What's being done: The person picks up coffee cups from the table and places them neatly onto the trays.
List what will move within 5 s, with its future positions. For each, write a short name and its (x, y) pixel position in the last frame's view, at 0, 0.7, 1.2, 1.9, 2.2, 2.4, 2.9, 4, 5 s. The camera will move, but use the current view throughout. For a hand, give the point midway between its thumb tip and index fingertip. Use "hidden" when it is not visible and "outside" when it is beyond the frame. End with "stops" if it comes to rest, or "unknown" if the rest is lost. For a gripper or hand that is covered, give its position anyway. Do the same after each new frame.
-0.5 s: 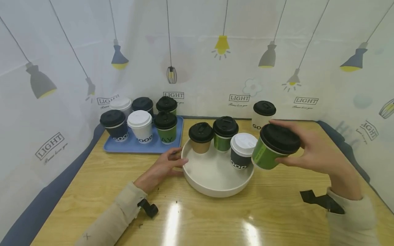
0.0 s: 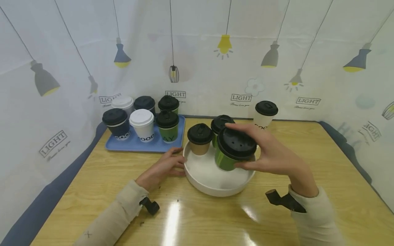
green coffee cup with black lid: (234, 149) (201, 165) (203, 166) stops
white coffee cup with black lid: (264, 115) (264, 115) (264, 115) (264, 115) (264, 115) (264, 115) (264, 115) (265, 123) (271, 143)
right hand: (230, 146) (198, 161) (200, 163) (229, 151) (256, 135) (264, 127) (264, 110) (262, 116) (265, 136)

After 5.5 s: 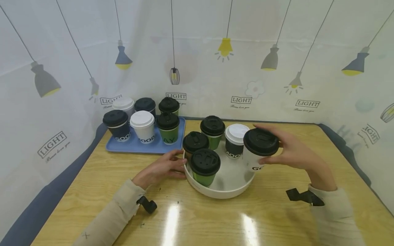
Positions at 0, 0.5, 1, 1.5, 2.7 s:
green coffee cup with black lid: (205, 167) (205, 167) (205, 167) (205, 167) (212, 145)
white coffee cup with black lid: (259, 150) (234, 164) (233, 165) (234, 165) (238, 144)
round white tray: (220, 169) (220, 169) (220, 169) (220, 169) (225, 148)
left hand: (186, 154) (186, 154) (186, 154) (187, 163) (195, 145)
right hand: (255, 143) (232, 158) (237, 157) (253, 158) (256, 145)

